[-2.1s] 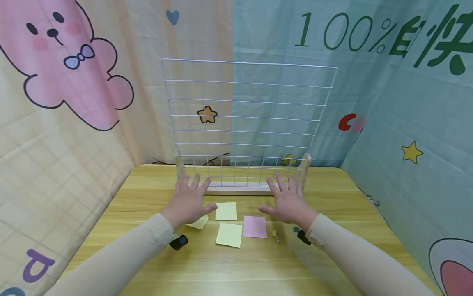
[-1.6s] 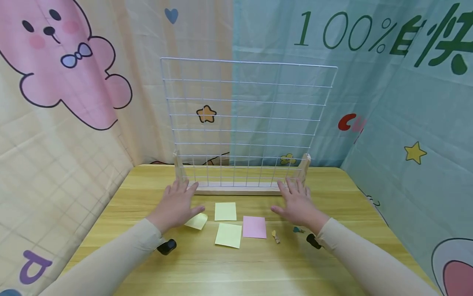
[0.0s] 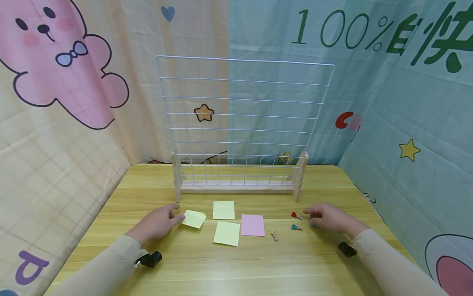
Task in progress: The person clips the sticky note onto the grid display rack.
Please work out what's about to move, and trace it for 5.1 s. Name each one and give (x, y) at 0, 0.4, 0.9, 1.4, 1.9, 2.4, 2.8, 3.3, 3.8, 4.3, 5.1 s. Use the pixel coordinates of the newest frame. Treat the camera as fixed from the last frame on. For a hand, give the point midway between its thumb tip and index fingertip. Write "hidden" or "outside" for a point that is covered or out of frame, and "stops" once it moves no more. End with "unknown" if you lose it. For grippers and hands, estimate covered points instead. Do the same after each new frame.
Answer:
yellow sticky note: (193, 219) (193, 219) (193, 219) (193, 219) (193, 219) (194, 219) (192, 223) (191, 217) (189, 212) (190, 202) (192, 176)
teal heart clothespin: hidden (315, 226) (315, 226) (315, 228) (310, 218) (303, 217) (299, 215) (290, 205) (278, 200) (262, 195) (230, 172)
left hand: (180, 213) (180, 213) (184, 216) (185, 215) (186, 212) (189, 211) (191, 214) (187, 207) (185, 201) (183, 192) (184, 167)
right hand: (305, 220) (310, 226) (311, 228) (312, 229) (307, 223) (300, 221) (297, 219) (285, 208) (273, 202) (258, 196) (229, 173)

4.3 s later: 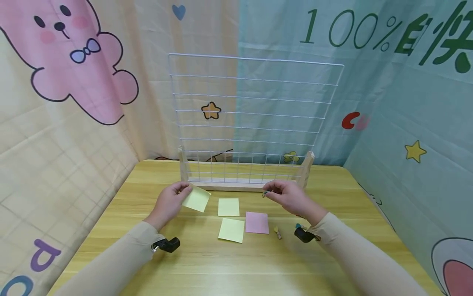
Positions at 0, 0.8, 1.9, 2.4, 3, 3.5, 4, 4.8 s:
yellow sticky note: (197, 198) (200, 173) (203, 154) stops
teal heart clothespin: (267, 193) (237, 170) (211, 142) (207, 140) stops
left hand: (190, 188) (191, 164) (193, 146) stops
right hand: (263, 194) (235, 170) (207, 141) (204, 138) stops

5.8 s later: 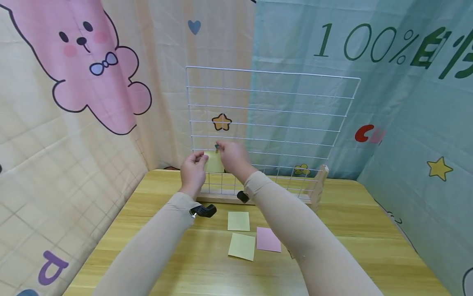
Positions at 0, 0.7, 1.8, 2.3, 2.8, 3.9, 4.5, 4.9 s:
left hand: (204, 154) (204, 154) (203, 158) (202, 165) (205, 177) (205, 199) (209, 206) (214, 213)
right hand: (214, 144) (216, 144) (231, 157) (257, 168) (270, 180) (290, 198) (299, 206) (304, 212)

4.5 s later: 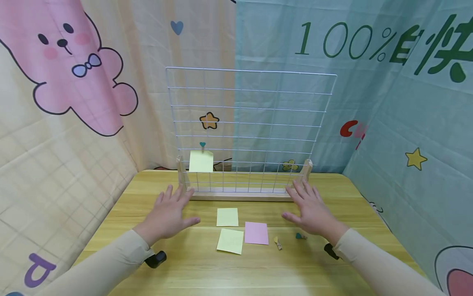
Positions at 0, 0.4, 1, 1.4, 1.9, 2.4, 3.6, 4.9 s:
left hand: (195, 204) (200, 210) (208, 219) (216, 226) (221, 234) (223, 241) (220, 242) (225, 236)
right hand: (283, 201) (289, 206) (295, 212) (297, 216) (298, 223) (298, 230) (298, 232) (296, 238)

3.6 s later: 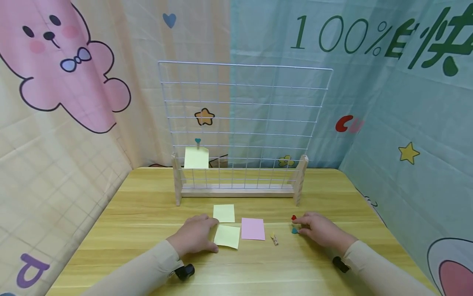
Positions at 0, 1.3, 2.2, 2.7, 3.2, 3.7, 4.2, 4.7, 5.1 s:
yellow sticky note: (227, 237) (229, 234) (228, 236) (230, 235) (229, 231) (227, 219) (227, 206) (227, 201) (226, 194)
teal heart clothespin: (296, 231) (295, 232) (295, 226) (292, 224) (288, 222) (284, 216) (281, 211) (278, 205) (273, 198)
left hand: (217, 239) (221, 234) (222, 229) (223, 226) (223, 222) (220, 210) (218, 200) (217, 194) (215, 184)
right hand: (294, 228) (292, 234) (292, 229) (289, 228) (285, 225) (281, 219) (278, 213) (275, 207) (270, 200)

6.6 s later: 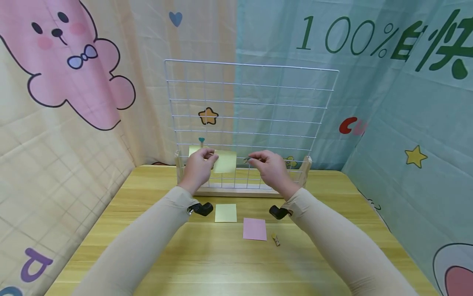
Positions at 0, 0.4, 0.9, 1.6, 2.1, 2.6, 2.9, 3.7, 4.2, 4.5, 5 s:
teal heart clothespin: (247, 160) (239, 150) (234, 146) (230, 144) stops
right hand: (247, 160) (238, 151) (233, 144) (229, 141) stops

